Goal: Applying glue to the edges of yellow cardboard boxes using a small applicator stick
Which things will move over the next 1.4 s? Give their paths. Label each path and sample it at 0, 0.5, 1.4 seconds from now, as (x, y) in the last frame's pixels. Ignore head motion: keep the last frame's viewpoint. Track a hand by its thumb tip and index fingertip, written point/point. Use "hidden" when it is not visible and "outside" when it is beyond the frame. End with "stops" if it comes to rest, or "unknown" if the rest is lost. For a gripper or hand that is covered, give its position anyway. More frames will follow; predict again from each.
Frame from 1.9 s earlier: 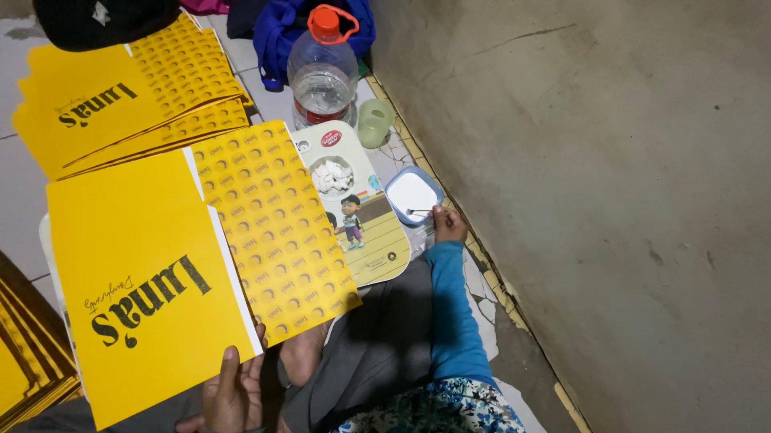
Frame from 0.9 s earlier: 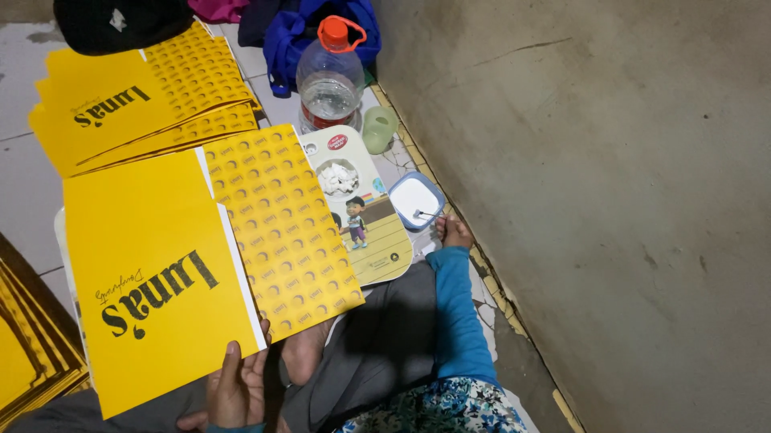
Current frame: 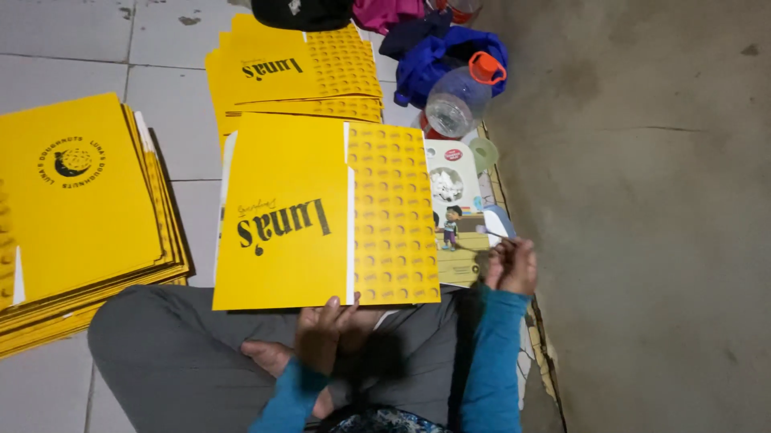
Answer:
small glue applicator stick: (496, 236) (379, 174) (364, 178)
left hand: (328, 305)/(332, 292) (358, 310)/(358, 293) (356, 298)/(348, 285)
right hand: (523, 243)/(513, 241) (408, 162)/(402, 169) (385, 159)/(381, 168)

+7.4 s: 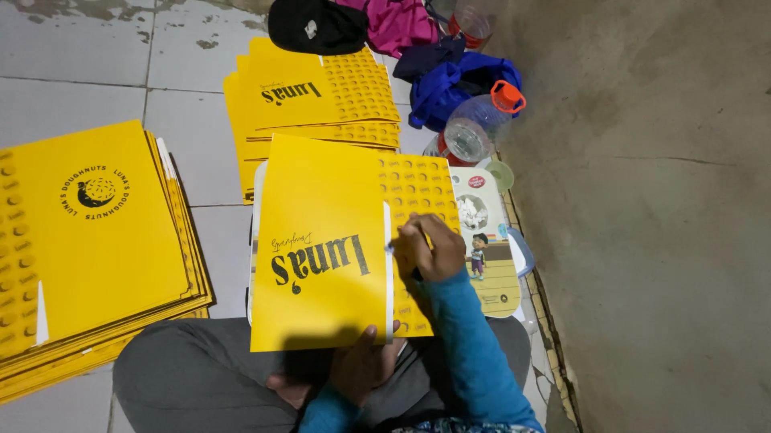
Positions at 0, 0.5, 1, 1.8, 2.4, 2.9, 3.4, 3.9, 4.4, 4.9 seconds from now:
small glue applicator stick: (395, 243) (397, 281) (567, 266) (515, 265) (521, 267) (524, 268) (484, 284) (415, 303) (409, 280) (406, 314)
left hand: (404, 343)/(402, 333) (388, 336)/(375, 324) (370, 324)/(366, 308) (368, 322)/(360, 296) (371, 323)/(360, 296) (372, 324)/(364, 298) (373, 344)/(371, 338) (387, 308)/(387, 305) (374, 328)/(368, 302) (374, 329)/(363, 303)
right hand: (410, 228)/(407, 235) (414, 270)/(411, 276) (594, 272)/(582, 274) (524, 263)/(520, 262) (542, 273)/(534, 273) (541, 277)/(535, 276) (525, 287)/(514, 287) (452, 298)/(442, 299) (441, 276)/(434, 279) (438, 305)/(431, 307)

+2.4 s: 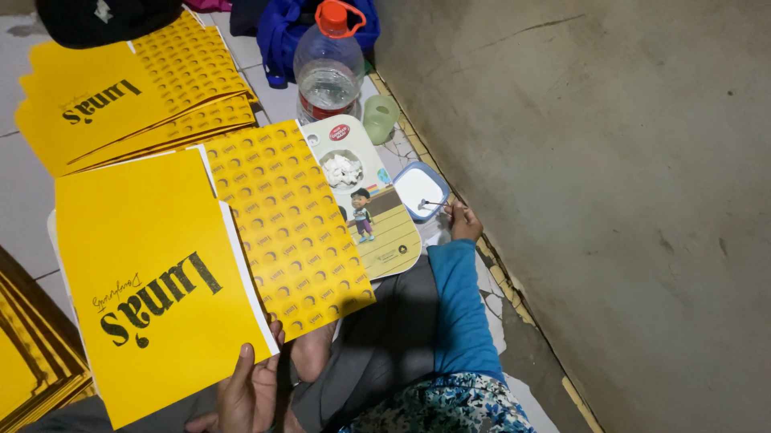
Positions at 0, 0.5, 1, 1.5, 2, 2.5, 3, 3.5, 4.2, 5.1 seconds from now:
flat yellow Luna's cardboard box: (211, 266) (214, 258) (227, 254) (196, 276) (194, 271) (203, 267) stops
small glue applicator stick: (435, 203) (440, 202) (357, 256) (289, 306) (265, 288) (268, 329) (238, 278) (251, 324) (221, 244) (232, 299)
left hand: (249, 345)/(239, 315) (243, 350)/(239, 318) (288, 350)/(286, 343) (253, 327)/(268, 316) (247, 353)/(245, 321) (255, 351)/(245, 322) (256, 349)/(252, 322) (254, 351)/(239, 321) (284, 343)/(252, 359) (253, 350)/(246, 325)
right hand: (456, 202)/(450, 204) (458, 206)/(454, 206) (396, 246)/(389, 249) (320, 290)/(317, 291) (292, 273)/(294, 275) (293, 310)/(294, 311) (263, 264)/(266, 265) (273, 311)/(277, 309) (236, 229)/(247, 227) (247, 284)/(256, 282)

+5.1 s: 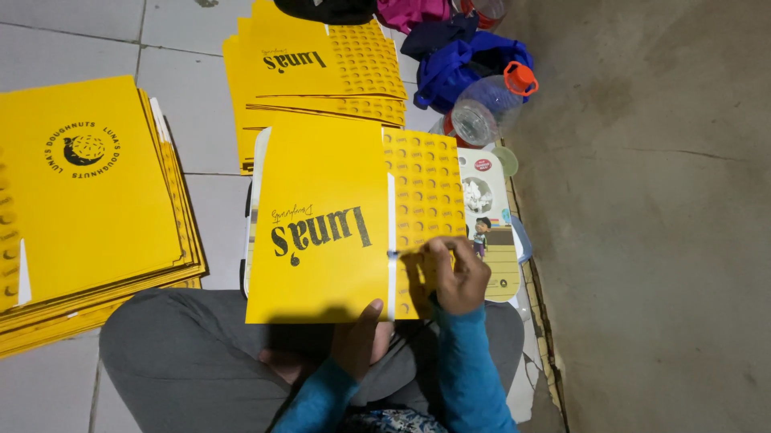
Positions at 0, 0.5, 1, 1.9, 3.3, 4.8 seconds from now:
small glue applicator stick: (408, 251) (408, 263) (437, 308) (407, 289) (405, 329) (545, 261)
left hand: (377, 303)/(366, 282) (378, 302)/(362, 276) (380, 320)/(377, 281) (385, 324)/(386, 323) (385, 317)/(393, 317) (359, 315)/(343, 280)
right hand: (434, 245)/(428, 247) (434, 259)/(431, 261) (473, 312)/(465, 308) (434, 291)/(423, 293) (421, 337)/(417, 329) (564, 267)/(556, 267)

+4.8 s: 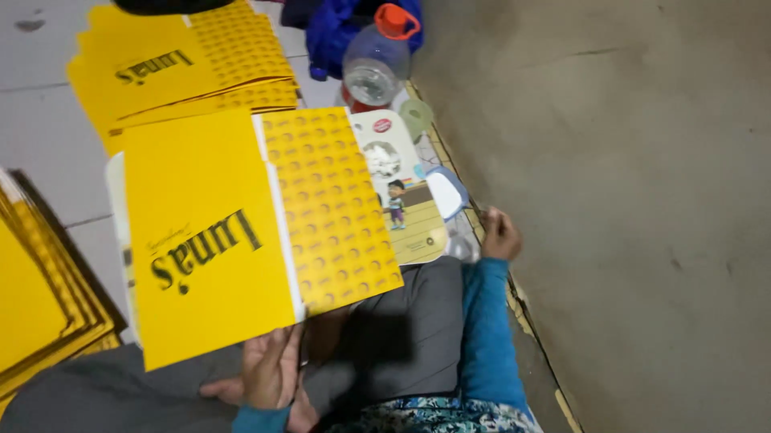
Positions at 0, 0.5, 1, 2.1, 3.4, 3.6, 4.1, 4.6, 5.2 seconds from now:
flat yellow Luna's cardboard box: (257, 223) (257, 227) (258, 226) (260, 227) (246, 229) stops
small glue applicator stick: (473, 209) (450, 212) (450, 209) (449, 216) (318, 330) (317, 328) (316, 331) (315, 334) (312, 315)
left hand: (280, 328)/(261, 295) (271, 328)/(252, 293) (274, 326)/(253, 293) (274, 326)/(258, 296) (294, 308)/(301, 313) (292, 308)/(301, 310) (294, 308)/(301, 307) (293, 310)/(301, 308) (294, 309)/(297, 302)
right hand: (492, 211)/(486, 212) (458, 208)/(456, 207) (463, 205)/(460, 206) (464, 213)/(462, 213) (348, 352)/(347, 341) (342, 343)/(343, 337) (340, 347)/(340, 339) (335, 350)/(336, 344) (338, 330)/(337, 323)

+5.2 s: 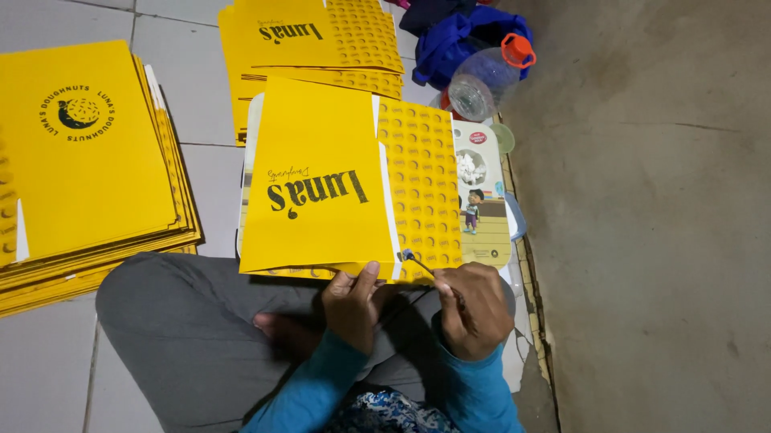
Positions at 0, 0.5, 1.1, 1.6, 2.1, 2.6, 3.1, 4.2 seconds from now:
small glue applicator stick: (422, 265) (411, 295) (426, 257) (415, 281) (409, 258) (402, 245) (399, 229) (408, 176)
left hand: (375, 266)/(376, 261) (377, 264)/(381, 267) (373, 268)/(378, 267) (384, 283)/(376, 272) (379, 280)/(375, 274) (378, 278)/(375, 274) (375, 285)/(372, 279) (366, 276)/(369, 279)
right hand: (442, 284)/(442, 277) (427, 307)/(424, 306) (453, 260)/(449, 259) (433, 288)/(431, 284) (421, 261)/(423, 257) (414, 248)/(416, 246) (414, 222)/(415, 223) (431, 171)/(431, 168)

